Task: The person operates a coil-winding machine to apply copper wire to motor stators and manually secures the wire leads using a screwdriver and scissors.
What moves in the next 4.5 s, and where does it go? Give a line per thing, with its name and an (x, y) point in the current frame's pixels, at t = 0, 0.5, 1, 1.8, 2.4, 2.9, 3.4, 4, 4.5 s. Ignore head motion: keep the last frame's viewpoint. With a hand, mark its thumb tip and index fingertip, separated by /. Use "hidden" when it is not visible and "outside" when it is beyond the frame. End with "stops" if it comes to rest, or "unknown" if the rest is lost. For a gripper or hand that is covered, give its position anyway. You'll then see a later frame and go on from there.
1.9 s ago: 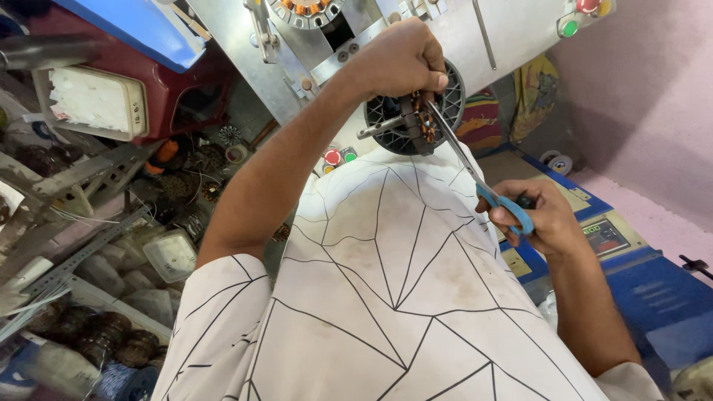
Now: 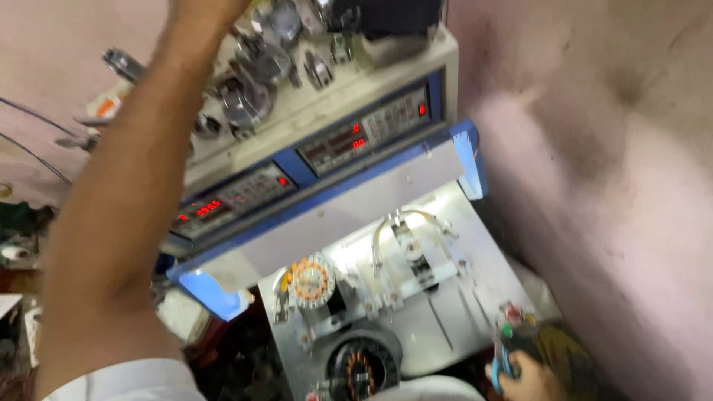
blue-handled scissors: (500, 356) (470, 337) stops
copper-wound stator with shaft: (354, 376) outside (372, 388) (366, 400) outside outside outside outside outside
green-handled screwdriver: hidden hidden hidden hidden outside outside outside (364, 400) (369, 400)
right hand: (444, 290)/(459, 286) (461, 348)/(474, 340) outside/(370, 397) outside outside outside outside outside/(365, 383) outside

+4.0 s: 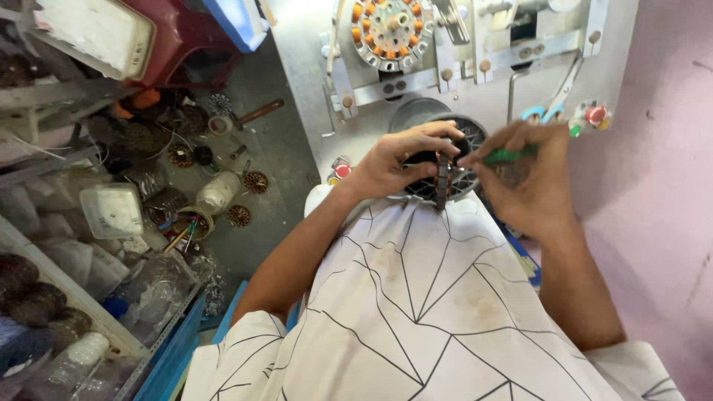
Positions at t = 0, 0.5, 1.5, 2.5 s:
copper-wound stator with shaft: (442, 175) (440, 164) (437, 156) (442, 146)
green-handled screwdriver: (497, 157) (487, 158) (500, 165) (501, 115)
left hand: (438, 173)/(453, 150) (430, 172)/(454, 135) (445, 207)/(443, 115) (441, 177)/(442, 109)
right hand: (475, 163)/(518, 139) (453, 171)/(462, 163) (482, 154)/(500, 113) (485, 120)/(493, 85)

